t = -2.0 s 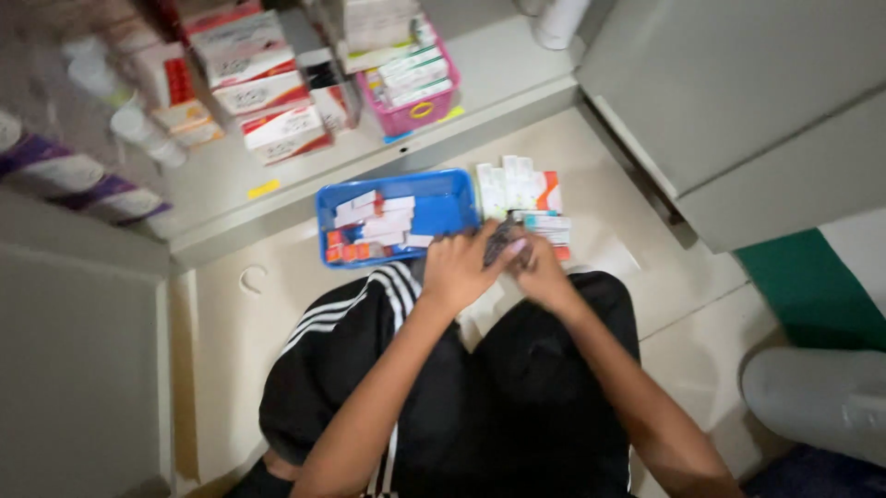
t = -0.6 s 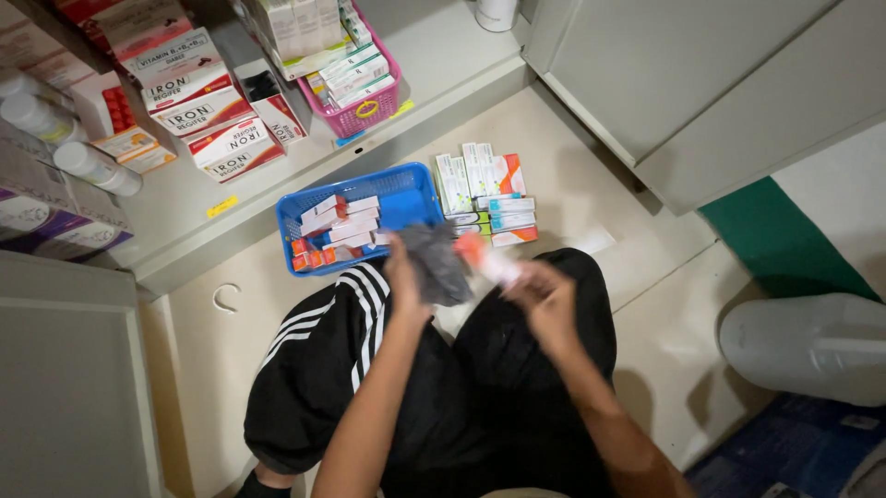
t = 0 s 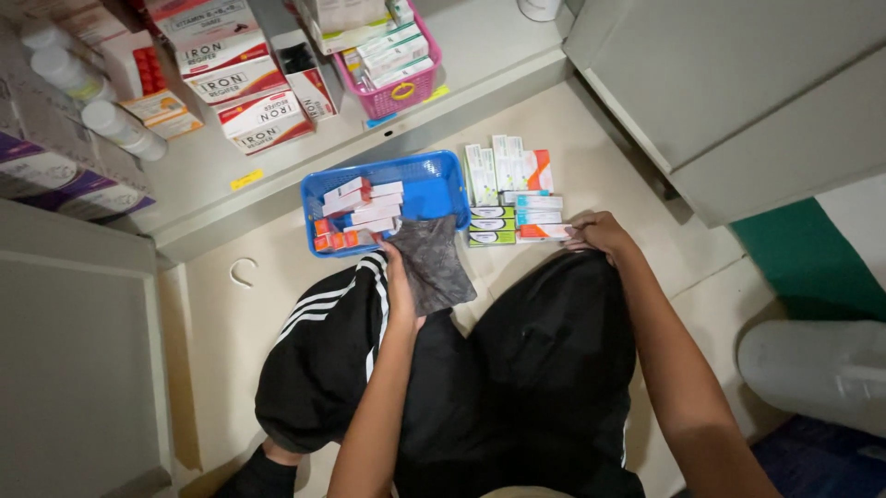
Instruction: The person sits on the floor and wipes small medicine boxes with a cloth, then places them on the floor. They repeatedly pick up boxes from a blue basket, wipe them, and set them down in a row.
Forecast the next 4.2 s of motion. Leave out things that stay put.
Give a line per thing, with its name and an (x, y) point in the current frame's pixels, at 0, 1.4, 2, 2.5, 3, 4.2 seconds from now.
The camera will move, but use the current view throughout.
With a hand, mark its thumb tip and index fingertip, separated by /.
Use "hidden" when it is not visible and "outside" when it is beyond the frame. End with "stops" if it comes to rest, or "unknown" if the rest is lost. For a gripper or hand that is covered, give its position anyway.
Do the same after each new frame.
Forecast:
dark grey cloth: (433, 263) (434, 259) (450, 255) (462, 257) (455, 270) (454, 283)
small white and orange medicine box: (565, 238) (535, 222) (533, 211) (531, 202) stops
left hand: (385, 234)/(411, 226) (383, 237)/(408, 228) (439, 245)/(433, 235) (436, 250)/(434, 240) (438, 247)/(432, 239) (482, 240)/(466, 251)
right hand: (573, 235)/(571, 227) (533, 216)/(539, 222) (473, 191)/(481, 175) (374, 248)/(364, 232) (372, 236)/(378, 228) (463, 295)/(469, 261)

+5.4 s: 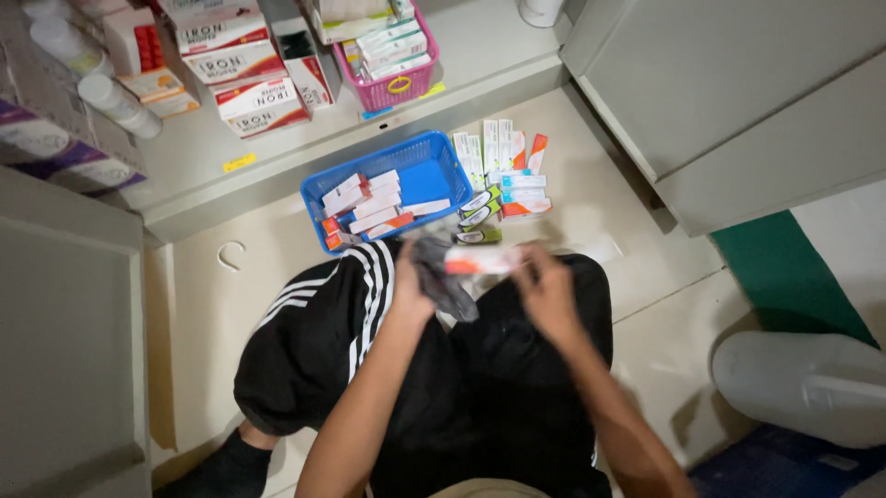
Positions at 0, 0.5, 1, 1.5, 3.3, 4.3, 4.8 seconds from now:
dark grey cloth: (440, 277) (428, 258) (443, 262) (445, 255) (433, 253) (490, 215) (553, 234)
small white and orange medicine box: (480, 260) (530, 221) (530, 221) (530, 221) (530, 221) (530, 221) hidden
small white and orange medicine box: hidden hidden hidden hidden (469, 247) (498, 191) (558, 218)
left hand: (412, 233)/(435, 238) (401, 242)/(415, 242) (412, 236)/(432, 240) (416, 245)/(433, 243) (405, 242)/(425, 233) (499, 200)/(493, 184) (561, 225)/(552, 210)
right hand: (516, 265)/(520, 261) (556, 213)/(562, 212) (427, 207)/(420, 187) (351, 210)/(357, 188) (499, 248)/(498, 235) unknown

